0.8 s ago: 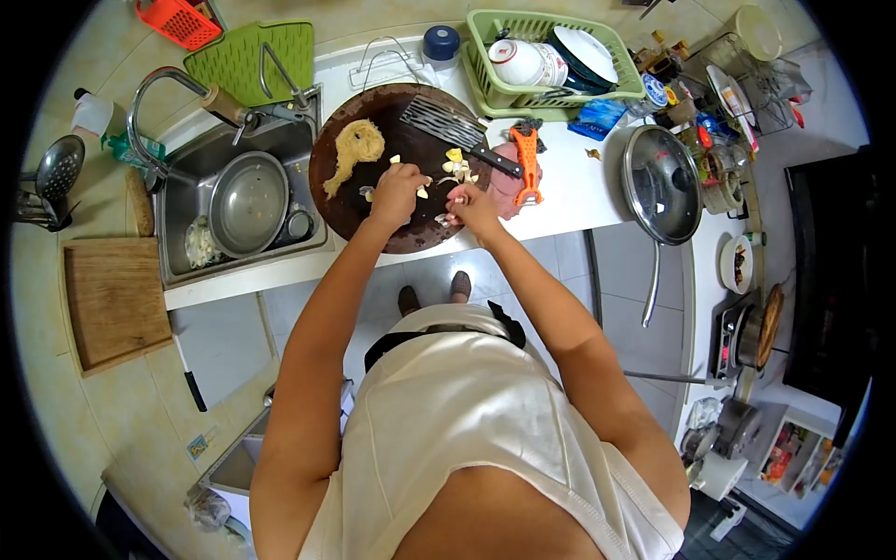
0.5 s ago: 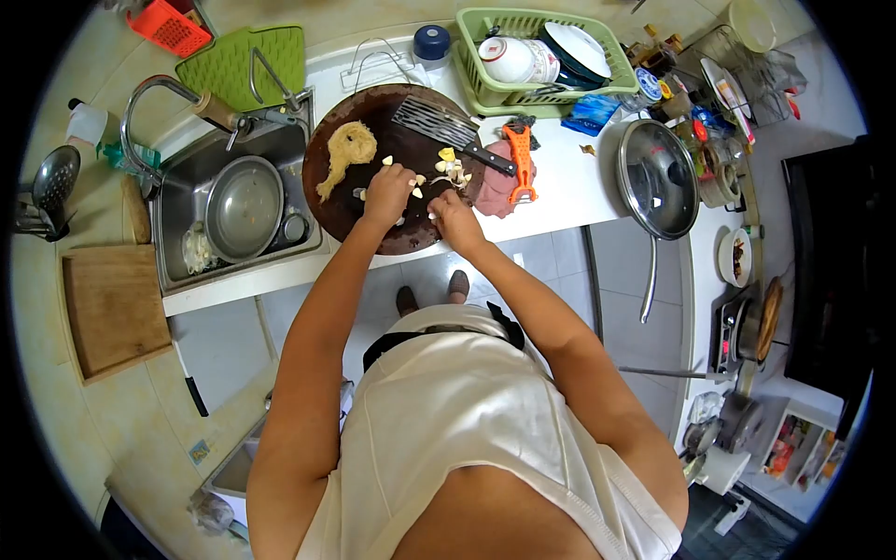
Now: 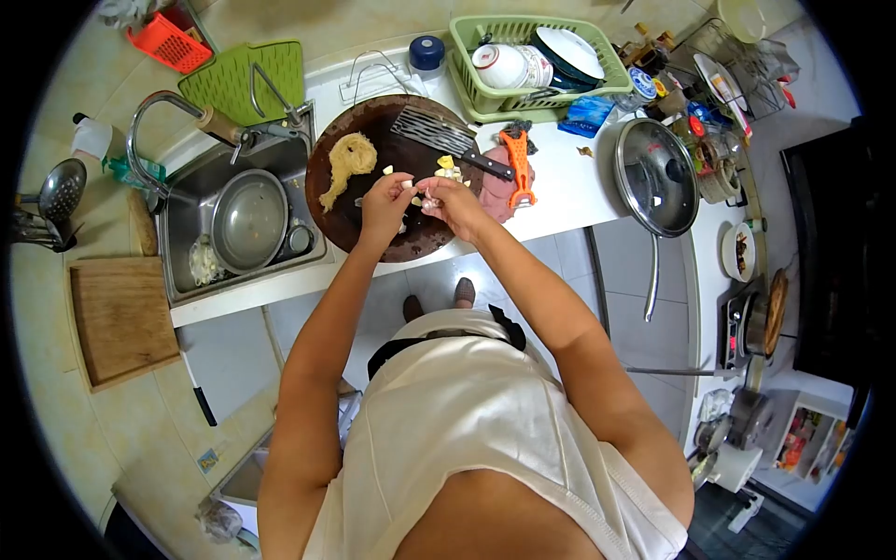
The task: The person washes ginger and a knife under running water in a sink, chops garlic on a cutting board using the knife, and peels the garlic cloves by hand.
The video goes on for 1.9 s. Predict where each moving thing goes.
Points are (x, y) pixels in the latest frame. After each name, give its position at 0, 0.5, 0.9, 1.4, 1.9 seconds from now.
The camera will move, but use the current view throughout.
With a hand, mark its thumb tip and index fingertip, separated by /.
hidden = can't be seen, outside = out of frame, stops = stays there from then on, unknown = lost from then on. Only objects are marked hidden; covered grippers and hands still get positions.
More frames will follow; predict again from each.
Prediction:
garlic clove: (407, 183) (414, 193) (422, 194) stops
left hand: (414, 191)/(410, 177) (419, 198)/(418, 188) (426, 199)/(428, 187) (426, 200)/(427, 188) (420, 205)/(421, 191)

